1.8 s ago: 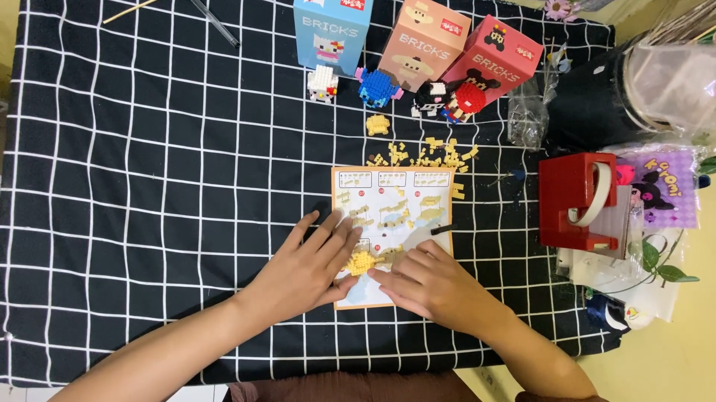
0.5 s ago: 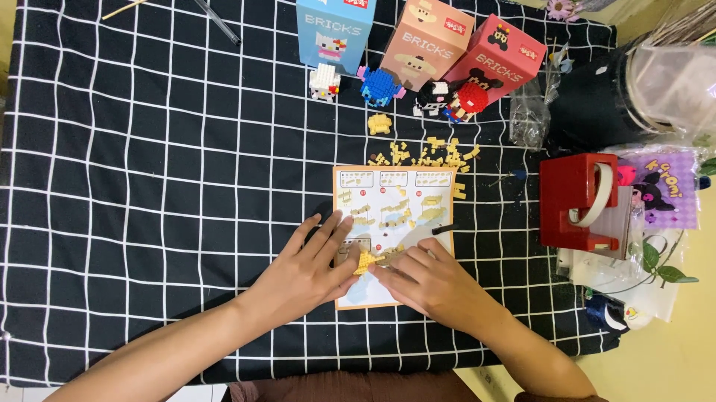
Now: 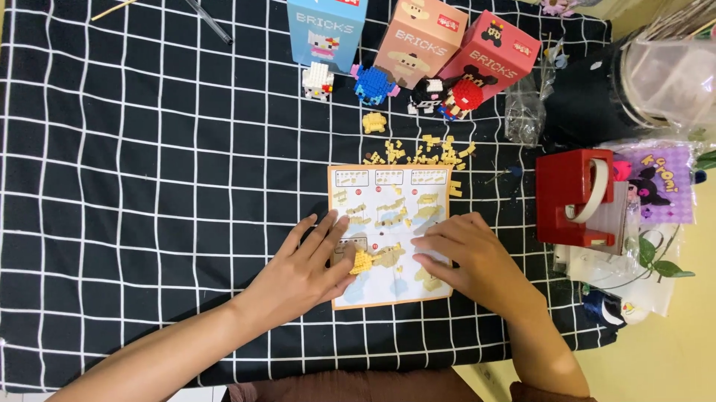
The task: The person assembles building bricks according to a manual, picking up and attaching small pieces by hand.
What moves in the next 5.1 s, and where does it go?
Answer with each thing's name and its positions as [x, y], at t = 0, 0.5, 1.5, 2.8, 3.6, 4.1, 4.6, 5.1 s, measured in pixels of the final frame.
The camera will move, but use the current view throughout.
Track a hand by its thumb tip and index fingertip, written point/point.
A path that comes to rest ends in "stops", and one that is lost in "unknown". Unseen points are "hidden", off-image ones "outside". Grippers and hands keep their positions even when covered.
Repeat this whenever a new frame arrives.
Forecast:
left hand: [356, 276]/[354, 252] [355, 276]/[353, 253] [357, 276]/[354, 254] [357, 276]/[355, 253] [356, 276]/[357, 252] [356, 278]/[352, 249] [357, 277]/[355, 249] [352, 288]/[354, 278]
right hand: [416, 259]/[416, 251] [394, 259]/[391, 255] [392, 262]/[388, 265] [371, 280]/[370, 278] [369, 277]/[364, 278] [374, 282]/[367, 274] [400, 238]/[390, 235] [387, 239]/[382, 238]

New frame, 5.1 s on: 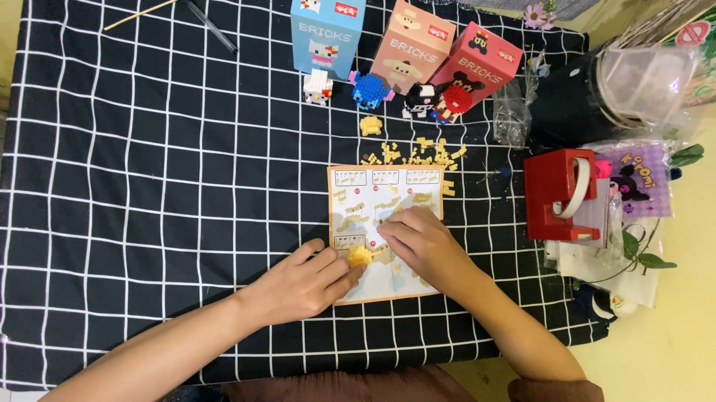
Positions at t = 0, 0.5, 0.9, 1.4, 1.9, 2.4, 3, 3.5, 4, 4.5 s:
partly built yellow brick model: [359, 257] [359, 255] [359, 255] [359, 257] [365, 260] [369, 261] [365, 259] [349, 249] stops
left hand: [353, 282]/[354, 273] [352, 278]/[353, 276] [353, 275]/[356, 273] [362, 280]/[359, 248] [356, 270]/[367, 252] [356, 274]/[367, 259] [356, 272]/[363, 254] [347, 257]/[352, 237] [335, 265]/[342, 241] [347, 269]/[345, 244]
right hand: [385, 236]/[381, 235] [382, 237]/[379, 235] [382, 239]/[379, 234] [377, 263]/[366, 239] [367, 272]/[359, 244] [367, 273]/[367, 250] [366, 268]/[362, 236] [397, 229]/[389, 219] [384, 235]/[379, 232] [368, 261]/[358, 260]

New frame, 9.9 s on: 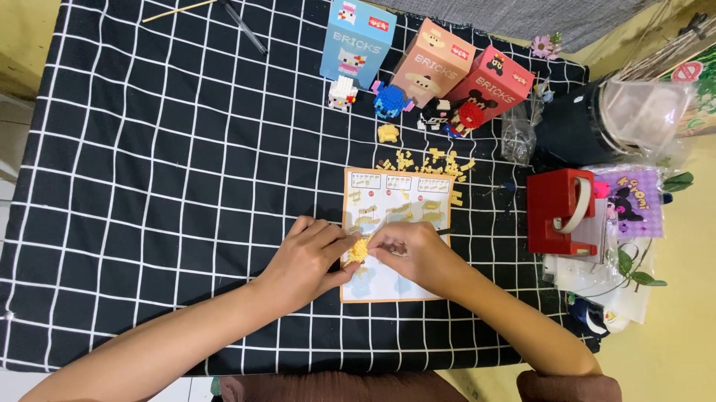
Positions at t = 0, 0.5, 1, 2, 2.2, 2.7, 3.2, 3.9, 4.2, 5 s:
partly built yellow brick model: [358, 250] [359, 251] [359, 250] [360, 252] [362, 248] [364, 248] [368, 254] [370, 252] stops
left hand: [357, 262]/[357, 242] [358, 264]/[356, 244] [357, 263]/[355, 243] [359, 268]/[356, 243] [362, 272]/[357, 239] [350, 254]/[369, 230] [356, 263]/[369, 243] [356, 265]/[359, 261] stops
right hand: [375, 253]/[370, 251] [376, 250]/[367, 249] [372, 252]/[370, 250] [399, 249]/[390, 240] [411, 282]/[400, 267] [403, 270]/[394, 267] [410, 226]/[401, 227] [406, 243]/[401, 243] [410, 246]/[398, 245] [422, 241]/[421, 236]

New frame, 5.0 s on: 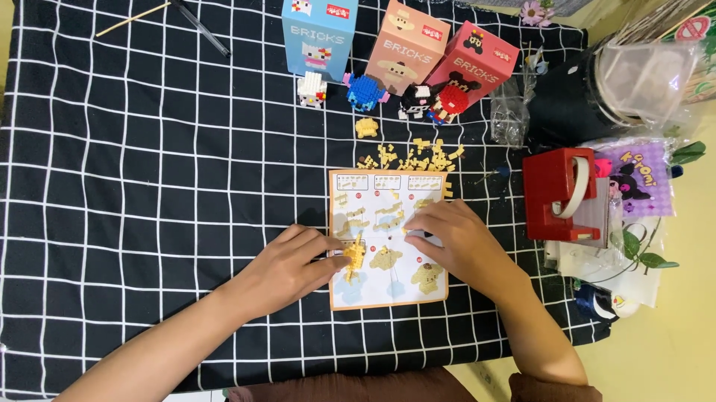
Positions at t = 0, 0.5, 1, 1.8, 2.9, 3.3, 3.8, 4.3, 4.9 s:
tiny yellow brick: [403, 233] [403, 233] [403, 233] hidden [384, 252] [361, 285] [358, 284] [372, 265] hidden
left hand: [337, 266]/[342, 264] [340, 269]/[345, 266] [341, 276]/[344, 275] [340, 288]/[344, 281] [348, 281]/[347, 274] [348, 291]/[355, 291] [350, 289]/[351, 291] [350, 279]/[352, 271] [349, 279]/[348, 269]
right hand: [409, 240]/[407, 235] [417, 209]/[410, 205] [390, 202]/[387, 194] [401, 235]/[395, 237] [395, 254]/[383, 251] [366, 290]/[373, 278] [361, 291]/[373, 279] [390, 269]/[379, 271] [386, 280]/[385, 288]

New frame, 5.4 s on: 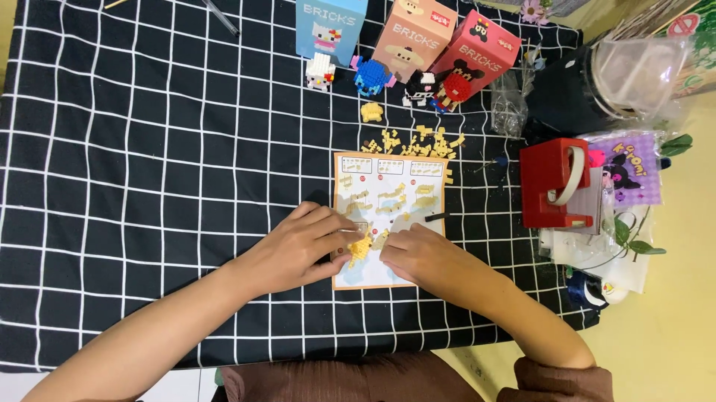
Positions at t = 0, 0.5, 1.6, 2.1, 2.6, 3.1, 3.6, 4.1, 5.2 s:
right hand: [392, 263]/[391, 267] [380, 252]/[385, 253] [368, 250]/[364, 253] [368, 250]/[363, 253] [380, 247]/[373, 242] [377, 246]/[372, 244] [390, 242]/[383, 237] [397, 248]/[388, 240] [385, 249]/[382, 247]

